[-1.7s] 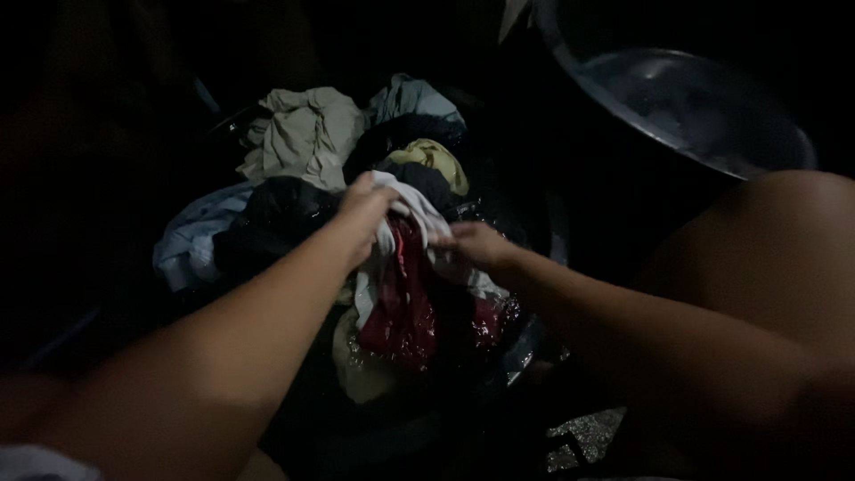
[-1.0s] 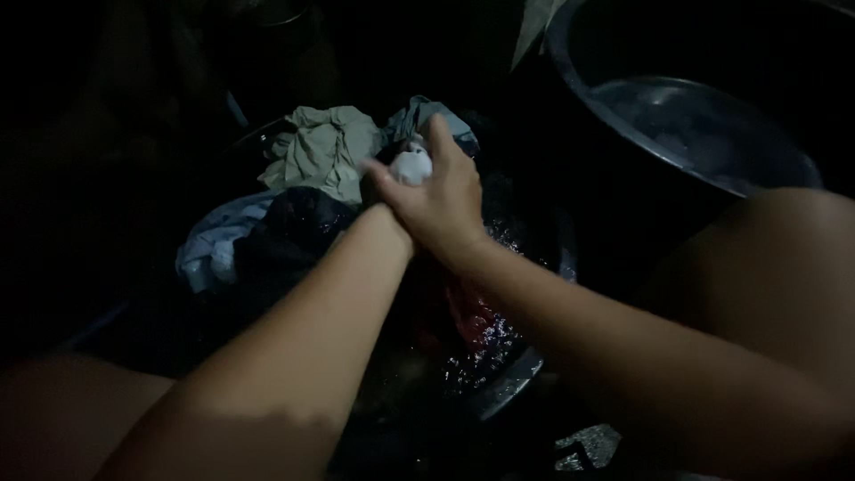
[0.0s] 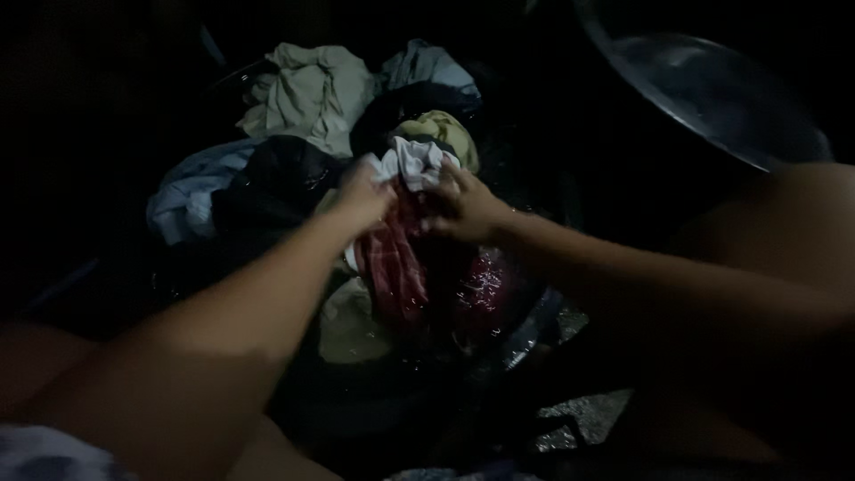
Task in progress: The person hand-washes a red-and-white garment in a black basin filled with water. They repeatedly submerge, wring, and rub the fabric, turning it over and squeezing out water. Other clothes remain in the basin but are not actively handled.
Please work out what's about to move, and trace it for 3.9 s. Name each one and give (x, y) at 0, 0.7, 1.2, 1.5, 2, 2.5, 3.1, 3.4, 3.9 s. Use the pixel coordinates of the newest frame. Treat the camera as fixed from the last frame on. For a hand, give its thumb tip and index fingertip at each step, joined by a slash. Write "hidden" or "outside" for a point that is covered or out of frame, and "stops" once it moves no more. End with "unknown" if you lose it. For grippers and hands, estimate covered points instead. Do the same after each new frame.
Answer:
red-and-white garment: (421, 247) (426, 269) (448, 213) (457, 262) (427, 234) (420, 234) (418, 153) (466, 260) (429, 216)
left hand: (399, 193)/(383, 165) (412, 239)/(409, 241) (343, 123)/(367, 129) (410, 175)/(431, 184) (330, 162)/(355, 180) (422, 260)/(412, 276) (281, 78)/(323, 87) (437, 143)/(456, 147) (347, 171)/(362, 183)
right hand: (426, 225)/(428, 179) (450, 255)/(438, 248) (444, 55)/(426, 67) (410, 112)/(410, 151) (485, 105)/(477, 117) (430, 320)/(426, 275) (498, 81)/(470, 69) (384, 92)/(394, 121) (476, 172)/(496, 148)

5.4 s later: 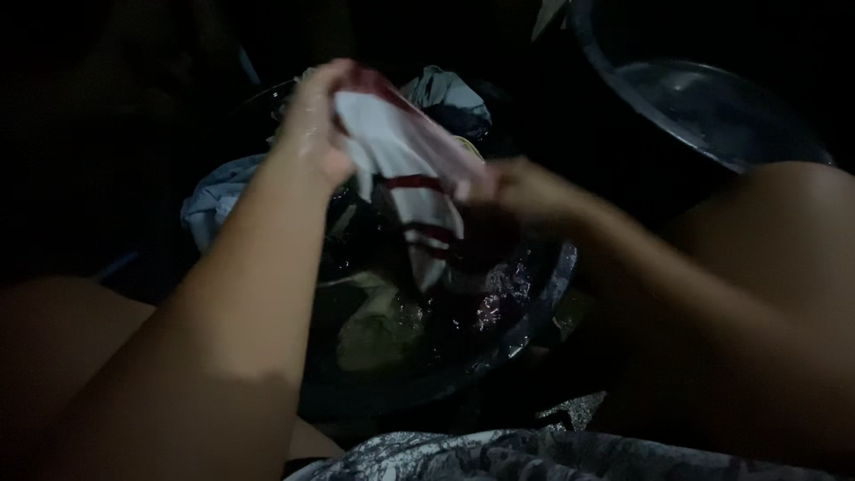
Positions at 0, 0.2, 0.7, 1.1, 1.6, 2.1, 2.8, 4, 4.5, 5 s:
red-and-white garment: (427, 187) (456, 206) (447, 238) (431, 268) (425, 244) (428, 234) (453, 263) (432, 239) (452, 175) (453, 238)
left hand: (347, 64)/(376, 79) (366, 123)/(402, 135) (414, 171)/(439, 181) (424, 295)/(395, 280) (394, 201)/(393, 203) (403, 123)/(412, 141) (422, 139)/(453, 134) (362, 180)/(371, 183) (345, 142)/(361, 140) (430, 169)/(442, 181)
right hand: (470, 194)/(464, 180) (464, 101)/(448, 95) (465, 139)/(462, 156) (438, 300)/(447, 235) (466, 258)/(458, 224) (432, 234)/(433, 214) (425, 93)/(421, 126) (463, 293)/(469, 238) (506, 94)/(471, 74) (474, 136)/(468, 160)

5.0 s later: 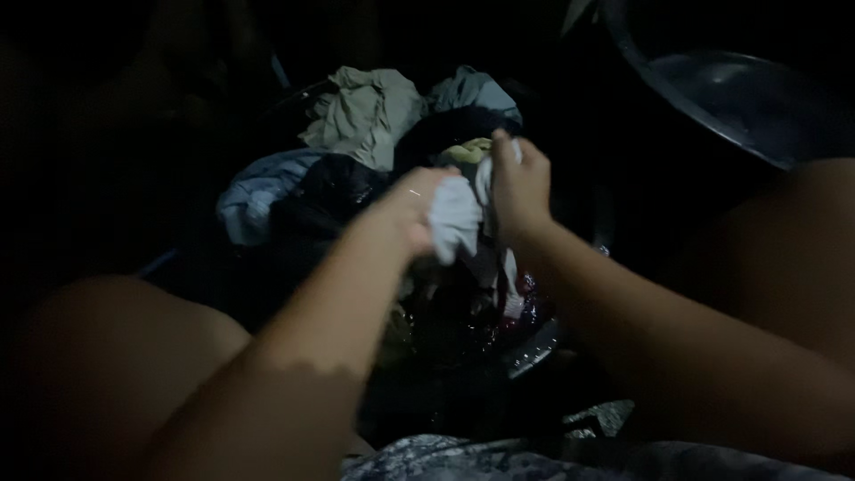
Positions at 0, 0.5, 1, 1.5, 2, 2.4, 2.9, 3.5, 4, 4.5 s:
red-and-white garment: (474, 234) (444, 251) (441, 263) (461, 186) (480, 239) (457, 247) (458, 276) (452, 202) (481, 255) (473, 242)
left hand: (453, 164)/(464, 176) (410, 270)/(409, 280) (384, 242)/(383, 250) (370, 102)/(401, 104) (445, 155)/(470, 161) (384, 201)/(396, 218) (464, 330)/(434, 301) (353, 115)/(371, 126) (458, 175)/(483, 181) (471, 189)/(487, 202)
right hand: (498, 131)/(491, 155) (460, 274)/(457, 248) (472, 295)/(466, 263) (519, 171)/(509, 173) (468, 121)/(477, 129) (518, 175)/(514, 183) (483, 303)/(478, 273) (518, 168)/(501, 163) (444, 121)/(448, 135) (511, 144)/(496, 161)

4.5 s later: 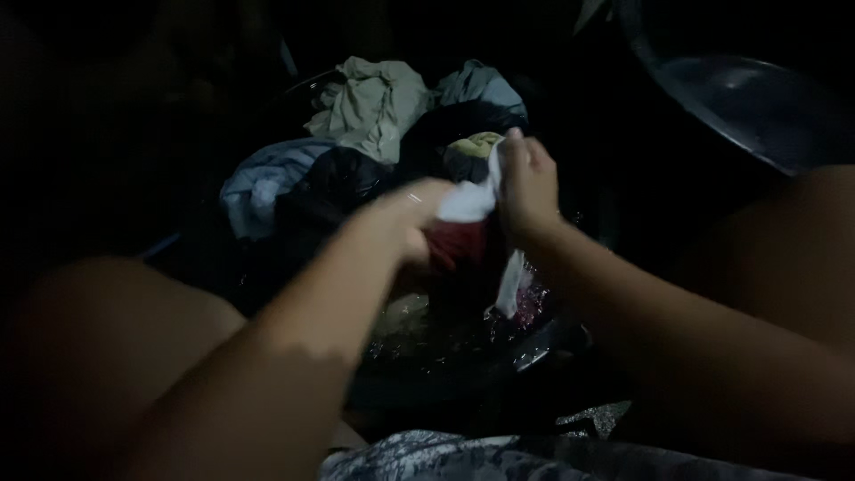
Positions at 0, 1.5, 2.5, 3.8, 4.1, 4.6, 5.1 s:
red-and-white garment: (474, 240) (434, 229) (456, 210) (441, 203) (458, 259) (455, 249) (444, 278)
left hand: (473, 188)/(489, 201) (402, 123)/(409, 155) (360, 152)/(395, 173) (333, 114)/(382, 118) (427, 151)/(466, 154) (432, 178)/(456, 191) (452, 309)/(424, 286)
right hand: (515, 143)/(500, 160) (449, 259)/(456, 230) (563, 131)/(566, 150) (506, 184)/(499, 159) (431, 124)/(419, 144) (478, 137)/(471, 160) (457, 309)/(455, 249)

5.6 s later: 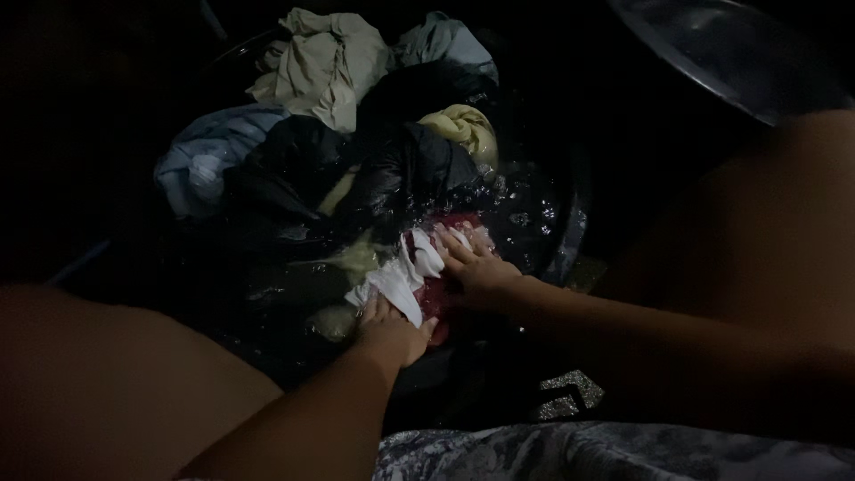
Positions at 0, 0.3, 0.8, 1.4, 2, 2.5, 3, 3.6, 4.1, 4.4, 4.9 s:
red-and-white garment: (421, 274) (431, 269) (404, 208) (430, 235) (406, 160) (407, 239) (429, 254) (459, 171) (456, 218) (448, 252) (426, 225)
left hand: (433, 320)/(401, 306) (429, 304)/(404, 293) (326, 58)/(371, 85) (417, 96)/(454, 104) (293, 32)/(318, 58) (380, 231)/(367, 252) (401, 218)/(394, 226) (379, 103)/(414, 102) (432, 151)/(453, 148) (447, 169)/(472, 177) (378, 173)/(386, 183)
right hand: (445, 305)/(436, 248) (463, 324)/(448, 289) (435, 241)/(460, 206) (377, 78)/(399, 79) (508, 69)/(506, 76) (456, 265)/(454, 205) (454, 270)/(459, 245) (500, 8)/(449, 28) (458, 80)/(456, 109) (423, 114)/(441, 138) (437, 214)/(454, 177)

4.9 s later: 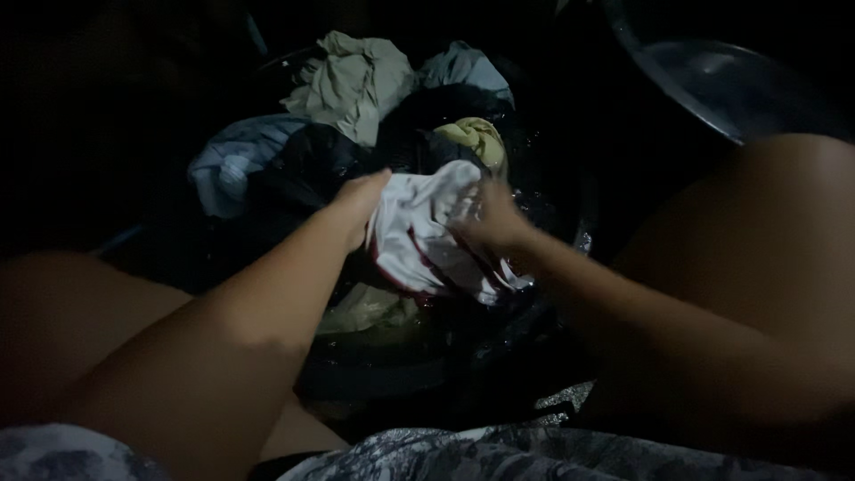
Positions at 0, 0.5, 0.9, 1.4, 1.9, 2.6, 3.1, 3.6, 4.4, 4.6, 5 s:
red-and-white garment: (434, 234) (444, 257) (436, 279) (431, 243) (443, 240) (428, 231) (438, 261) (442, 211) (471, 212) (458, 212) (451, 263)
left hand: (394, 180)/(401, 192) (416, 277)/(414, 273) (418, 280)/(408, 290) (383, 141)/(410, 165) (424, 149)/(460, 161) (387, 169)/(385, 174) (422, 304)/(418, 271) (396, 110)/(415, 119) (457, 148)/(469, 153) (408, 155)/(420, 155) (435, 284)/(427, 296)
right hand: (446, 223)/(465, 190) (441, 291)/(437, 268) (437, 294)/(428, 256) (454, 251)/(457, 244) (419, 136)/(422, 132) (468, 240)/(481, 206) (464, 286)/(458, 255) (472, 251)/(475, 231) (511, 114)/(495, 132) (514, 158)/(499, 163) (470, 283)/(475, 268)

